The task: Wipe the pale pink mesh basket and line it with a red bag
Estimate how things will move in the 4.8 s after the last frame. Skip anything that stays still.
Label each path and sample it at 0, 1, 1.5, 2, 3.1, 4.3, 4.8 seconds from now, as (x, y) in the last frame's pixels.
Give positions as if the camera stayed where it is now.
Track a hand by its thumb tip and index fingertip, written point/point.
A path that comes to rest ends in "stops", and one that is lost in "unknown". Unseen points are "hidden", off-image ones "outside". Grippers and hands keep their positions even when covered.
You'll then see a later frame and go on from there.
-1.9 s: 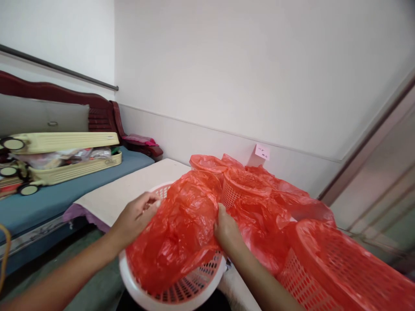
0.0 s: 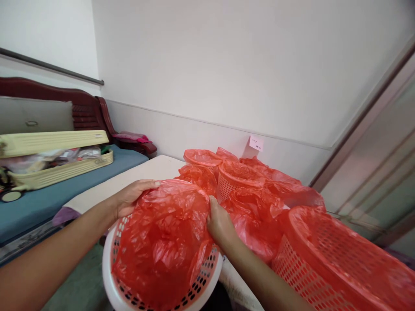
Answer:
pale pink mesh basket: (163, 252) (166, 252) (178, 236) (179, 225) (172, 223) stops
red plastic bag: (163, 240) (164, 231) (171, 218) (176, 208) (173, 203) stops
left hand: (163, 187)/(160, 191) (158, 181)/(154, 189) (143, 196)/(144, 196) (138, 207)/(133, 212) (133, 211)/(137, 212) (130, 219)/(129, 216) unknown
right hand: (212, 211)/(207, 201) (214, 212)/(209, 201) (218, 209)/(214, 202) (218, 208)/(214, 200) (206, 201)/(206, 200) (210, 216)/(212, 218) (204, 223)/(205, 222)

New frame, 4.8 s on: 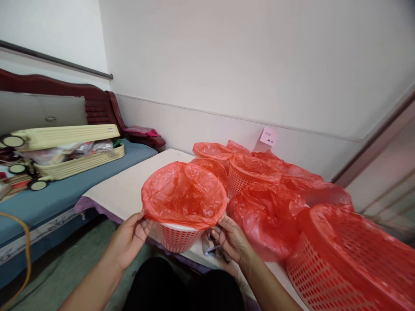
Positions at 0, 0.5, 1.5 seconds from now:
right hand: (216, 218)/(217, 217) (217, 221)/(218, 220) (228, 221)/(229, 222)

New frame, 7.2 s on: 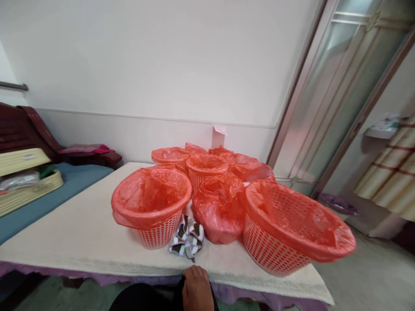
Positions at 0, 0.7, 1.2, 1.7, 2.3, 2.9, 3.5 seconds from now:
right hand: (190, 285)/(183, 280) (195, 285)/(187, 282) (186, 228)/(206, 199) (185, 193)/(206, 159) (182, 203)/(201, 166) (180, 208)/(198, 170) (185, 219)/(201, 181)

